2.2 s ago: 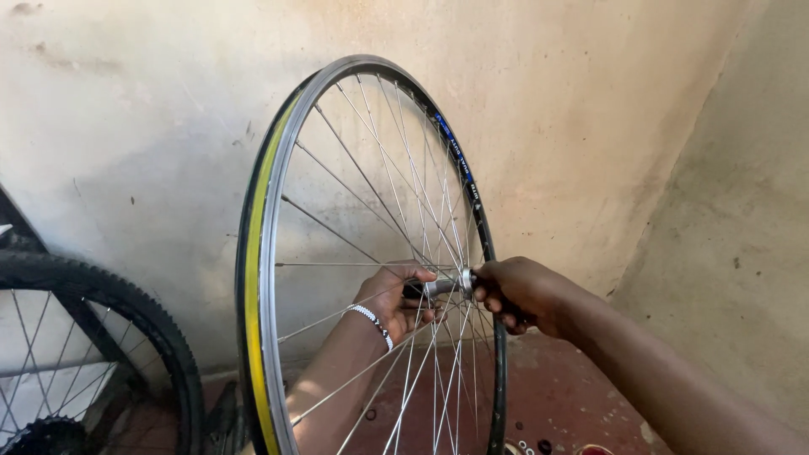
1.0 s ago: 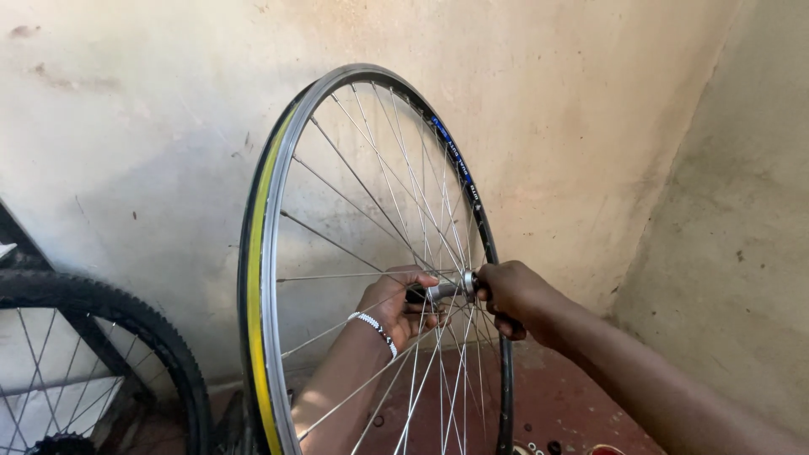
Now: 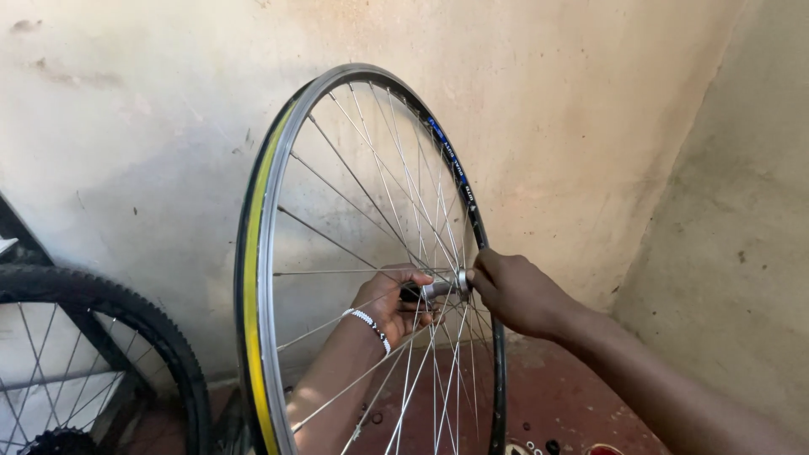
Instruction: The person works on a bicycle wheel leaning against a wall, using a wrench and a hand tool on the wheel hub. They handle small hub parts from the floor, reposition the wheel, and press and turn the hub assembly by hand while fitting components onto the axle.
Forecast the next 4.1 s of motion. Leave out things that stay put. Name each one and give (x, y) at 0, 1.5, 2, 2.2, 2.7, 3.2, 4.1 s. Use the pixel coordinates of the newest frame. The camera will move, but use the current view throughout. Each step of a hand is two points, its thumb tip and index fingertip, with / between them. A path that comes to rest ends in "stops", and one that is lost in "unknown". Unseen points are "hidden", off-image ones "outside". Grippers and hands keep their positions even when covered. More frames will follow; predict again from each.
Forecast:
left hand: (434, 281)/(422, 286) (434, 280)/(428, 286) (399, 271)/(408, 285) (391, 277)/(407, 285) (397, 281)/(406, 287) (392, 282)/(403, 285) (400, 280)/(410, 285)

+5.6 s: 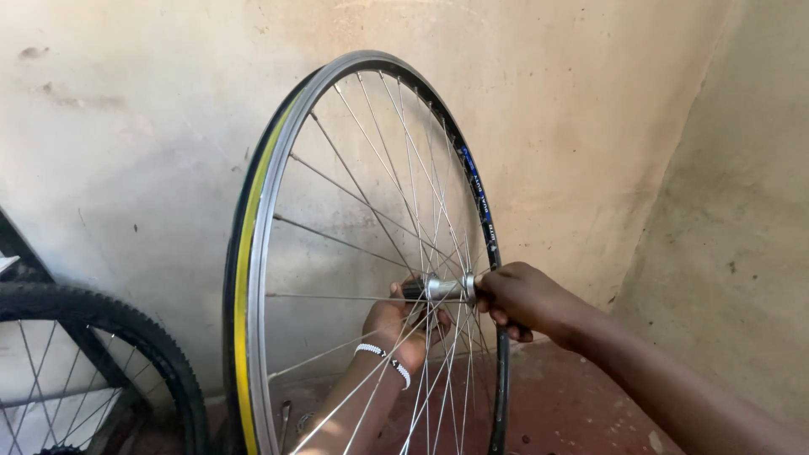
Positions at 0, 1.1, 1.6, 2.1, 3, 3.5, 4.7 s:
bicycle wheel with yellow rim tape: (386, 281) (394, 288) (385, 279) (389, 286) (383, 288) (393, 297) (436, 295)
left hand: (395, 284)/(412, 283) (391, 287)/(415, 281) (388, 278)/(410, 272) (394, 291)/(414, 290) (389, 296)/(406, 292) (392, 297)/(413, 301) (403, 285)/(424, 297)
right hand: (486, 280)/(486, 304) (483, 288)/(478, 296) (483, 291)/(476, 280) (489, 291)/(477, 282) (471, 291)/(470, 286) (480, 302)/(478, 295) (495, 302)/(496, 311)

